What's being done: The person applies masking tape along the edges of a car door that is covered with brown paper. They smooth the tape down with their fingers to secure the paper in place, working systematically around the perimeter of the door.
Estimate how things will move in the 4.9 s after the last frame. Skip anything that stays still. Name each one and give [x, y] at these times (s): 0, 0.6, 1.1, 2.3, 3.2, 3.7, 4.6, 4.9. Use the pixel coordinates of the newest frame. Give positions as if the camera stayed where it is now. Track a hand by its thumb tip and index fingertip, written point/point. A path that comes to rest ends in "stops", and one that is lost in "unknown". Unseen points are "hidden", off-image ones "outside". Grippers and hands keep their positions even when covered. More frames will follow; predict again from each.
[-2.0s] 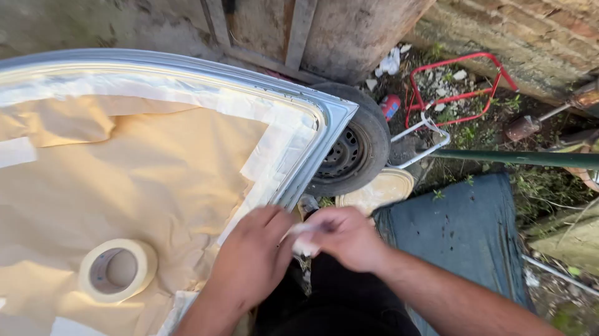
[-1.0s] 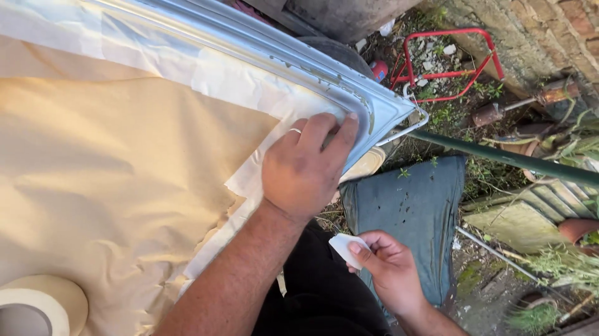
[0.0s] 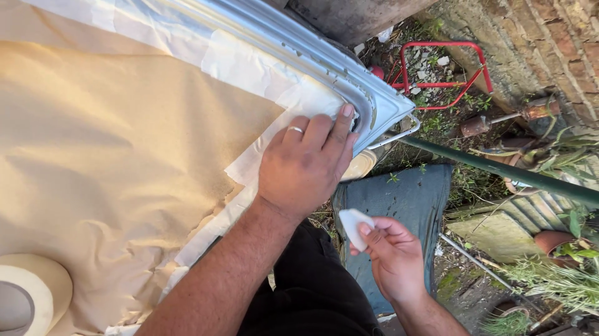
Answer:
short piece of masking tape: [356, 228] [391, 223] [413, 211] [388, 166] [390, 83] [399, 58] [374, 81] [380, 79]
left hand: [353, 133]/[347, 102] [359, 117]/[368, 111] [373, 105]/[366, 116] [404, 196]/[381, 184] [356, 124]/[368, 120] [376, 134]/[375, 121] [376, 133]/[374, 107] [376, 129]/[373, 99]
right hand: [368, 231]/[362, 225] [403, 230]/[401, 218] [427, 217]/[423, 209] [407, 188]/[400, 187] [410, 67]/[415, 56] [420, 53]/[431, 31] [395, 76]/[392, 60] [399, 64]/[397, 55]

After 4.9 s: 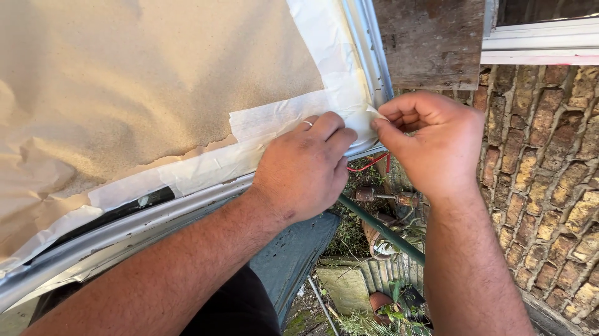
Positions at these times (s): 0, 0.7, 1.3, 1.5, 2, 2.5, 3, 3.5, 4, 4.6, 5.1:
short piece of masking tape: [362, 122] [362, 120] [366, 123] [367, 117] [352, 106] [352, 107] [352, 108] stops
left hand: [340, 163]/[349, 136] [336, 152]/[345, 144] [348, 132]/[350, 90] [341, 128]/[344, 98] [339, 121]/[333, 109] [339, 105]/[348, 101] [337, 112]/[335, 96] [332, 147]/[337, 135] [327, 146]/[340, 133] [332, 143]/[340, 132] [328, 146]/[343, 129]
right hand: [380, 118]/[384, 110] [375, 122]/[382, 114] [386, 122]/[398, 115] [381, 121]/[394, 111] [357, 114]/[362, 103] [356, 113]/[364, 106] [358, 117]/[364, 106] [361, 116]/[359, 108] stops

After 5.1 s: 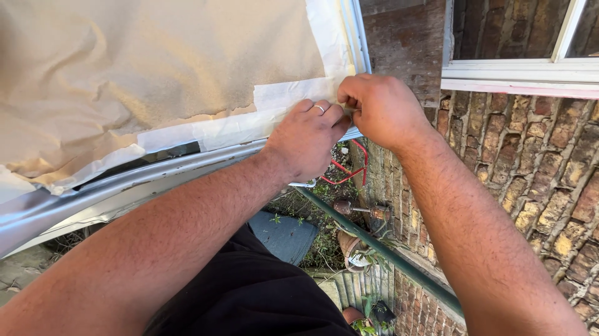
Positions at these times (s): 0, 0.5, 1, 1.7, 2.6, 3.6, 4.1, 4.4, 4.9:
left hand: [324, 143]/[339, 128] [322, 151]/[344, 124] [320, 153]/[343, 123] [309, 144]/[341, 117] [319, 155]/[340, 111] [323, 159]/[349, 124] [350, 119]/[345, 117] [338, 117]/[339, 111] [341, 117]/[335, 120]
right hand: [360, 114]/[353, 105] [360, 115]/[350, 107] [363, 111]/[349, 103] [350, 102]/[346, 106] [357, 92]/[334, 95] [366, 124]/[379, 112] [352, 121]/[364, 116] [347, 124]/[361, 115] [342, 123]/[359, 120]

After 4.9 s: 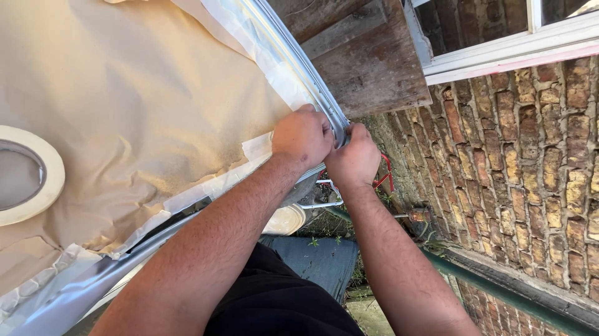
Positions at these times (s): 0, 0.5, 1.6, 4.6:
left hand: [325, 135]/[322, 138] [324, 134]/[323, 138] [312, 138]/[302, 138] outside
right hand: [332, 140]/[347, 136] [338, 146]/[347, 139] [325, 136]/[339, 142] [332, 205]/[351, 203]

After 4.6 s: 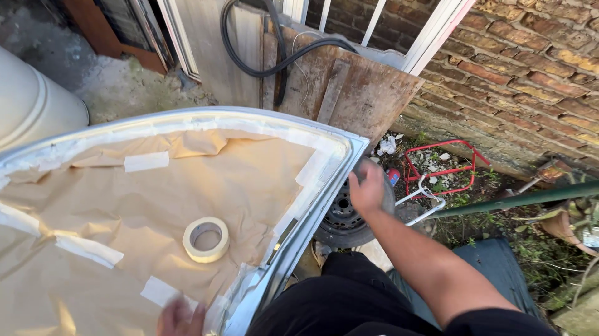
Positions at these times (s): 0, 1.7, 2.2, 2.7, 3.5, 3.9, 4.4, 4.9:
roll of masking tape: [206, 240] outside [247, 334] [233, 333] [261, 311] [289, 271] [307, 238] [332, 234]
short piece of masking tape: hidden hidden hidden hidden hidden [258, 297] [278, 271] [309, 207]
left hand: [202, 309]/[181, 303] outside unknown
right hand: [352, 176]/[362, 168] [329, 148]/[338, 147] [345, 152]/[358, 147] [349, 154]/[351, 164] [276, 335]/[278, 312] [283, 301]/[267, 260] [304, 276]/[299, 269] [333, 233]/[328, 235]

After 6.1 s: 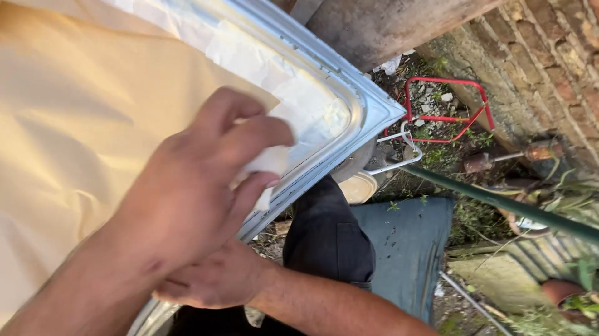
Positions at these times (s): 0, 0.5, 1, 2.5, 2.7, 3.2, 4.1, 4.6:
short piece of masking tape: [265, 170] [328, 199] [335, 147] [336, 120] [342, 121] [340, 128] [335, 141] [330, 130]
left hand: [263, 178]/[282, 141] [317, 219]/[320, 165] [314, 148]/[320, 140] [323, 92]/[311, 86] [332, 104]/[340, 85] [331, 139]/[345, 98] [327, 140]/[346, 112] [315, 122]/[345, 102]
right hand: [170, 282]/[153, 279] [348, 210]/[350, 202] [335, 163]/[357, 127] [358, 122]/[369, 131] [360, 122]/[370, 132] [357, 123]/[377, 133] [347, 136]/[354, 143] [345, 126]/[337, 137]

